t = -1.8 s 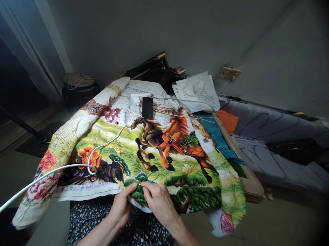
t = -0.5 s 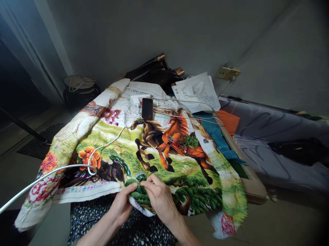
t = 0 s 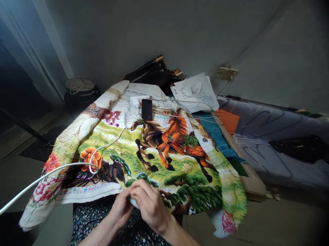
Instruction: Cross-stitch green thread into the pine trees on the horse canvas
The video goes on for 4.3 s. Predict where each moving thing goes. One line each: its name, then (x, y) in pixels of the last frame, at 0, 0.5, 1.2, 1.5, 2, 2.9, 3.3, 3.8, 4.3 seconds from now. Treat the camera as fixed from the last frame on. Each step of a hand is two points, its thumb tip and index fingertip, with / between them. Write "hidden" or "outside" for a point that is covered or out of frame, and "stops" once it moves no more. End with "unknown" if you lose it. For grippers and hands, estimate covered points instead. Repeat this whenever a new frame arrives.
needle with green thread: (132, 192) (161, 236) (141, 183) (140, 182) (141, 182) (141, 181) (133, 184) (158, 171) (142, 185)
left hand: (137, 186)/(135, 188) (137, 182)/(138, 183) (138, 183)/(139, 183) (138, 184)/(138, 183) (138, 183)/(139, 182) (139, 183)/(140, 181) (138, 186)/(138, 185) stops
right hand: (136, 191)/(131, 197) (164, 228)/(157, 230) (146, 184)/(139, 186) (145, 184)/(143, 187) (145, 179)/(140, 184) (145, 181)/(141, 185) (137, 185)/(134, 189) (160, 163)/(158, 167) (147, 186)/(140, 188)

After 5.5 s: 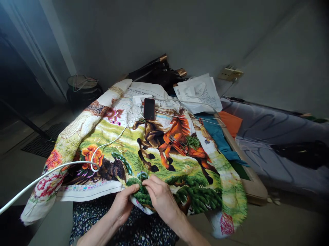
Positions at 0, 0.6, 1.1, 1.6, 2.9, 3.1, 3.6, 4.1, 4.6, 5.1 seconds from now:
needle with green thread: (142, 183) (142, 184) (142, 185) (141, 186) (136, 189) (136, 189) (136, 188) (137, 187) (140, 182) (167, 176)

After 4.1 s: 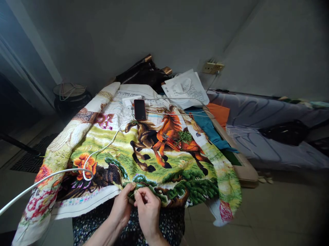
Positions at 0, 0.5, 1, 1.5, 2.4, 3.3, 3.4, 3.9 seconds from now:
needle with green thread: (135, 190) (137, 185) (161, 175) (142, 186) (140, 185) stops
right hand: (138, 191)/(135, 197) (139, 184)/(137, 182) (171, 166)/(169, 170) (145, 188)/(142, 191) (144, 186)/(137, 188) (144, 182)/(137, 186) stops

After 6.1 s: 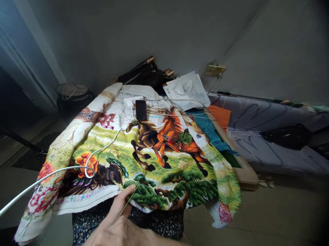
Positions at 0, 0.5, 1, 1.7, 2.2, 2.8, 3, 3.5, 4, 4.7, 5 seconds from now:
needle with green thread: (121, 214) (131, 195) (140, 184) (137, 183) (133, 179) (133, 178) (133, 178) (133, 178) (133, 178) (134, 199) (143, 165)
right hand: (110, 220)/(105, 230) (131, 197)/(125, 196) (145, 185)/(138, 187) (139, 181)/(139, 183) (134, 175)/(132, 179) (134, 174)/(132, 178) (135, 174)/(132, 177) (135, 174)/(133, 179) (136, 174)/(134, 179) (139, 199)/(119, 182) (146, 162)/(138, 156)

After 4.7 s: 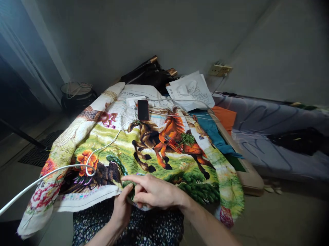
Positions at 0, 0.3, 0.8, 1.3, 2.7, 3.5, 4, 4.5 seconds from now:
needle with green thread: (134, 199) (144, 165) (140, 186) (189, 180) (139, 179) (136, 184) (128, 211) (126, 205)
right hand: (138, 199)/(119, 181) (146, 162)/(138, 156) (143, 195)/(138, 194) (202, 175)/(198, 187) (143, 178)/(143, 182) (141, 186)/(139, 187) outside (127, 207)/(122, 205)

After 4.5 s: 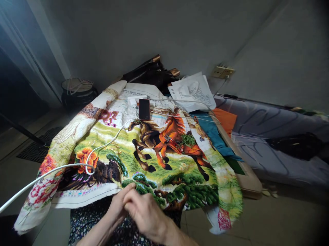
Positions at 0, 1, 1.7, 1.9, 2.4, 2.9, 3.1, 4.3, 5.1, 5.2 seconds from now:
needle with green thread: (124, 204) (139, 182) (138, 180) (137, 180) (141, 182) (140, 182) (139, 182) (143, 180) (140, 182) (140, 182)
left hand: (134, 184)/(134, 184) (136, 183)/(138, 182) (137, 185)/(137, 178) (136, 185)/(137, 177) (136, 184)/(137, 181) (136, 184)/(137, 178) (137, 184)/(137, 180) stops
right hand: (125, 206)/(121, 204) (146, 186)/(143, 189) (139, 178)/(139, 180) (138, 177)/(137, 179) (143, 179)/(143, 184) (146, 178)/(141, 184) (144, 179)/(141, 183) (148, 177)/(142, 177) (147, 178)/(141, 185) (147, 178)/(141, 185)

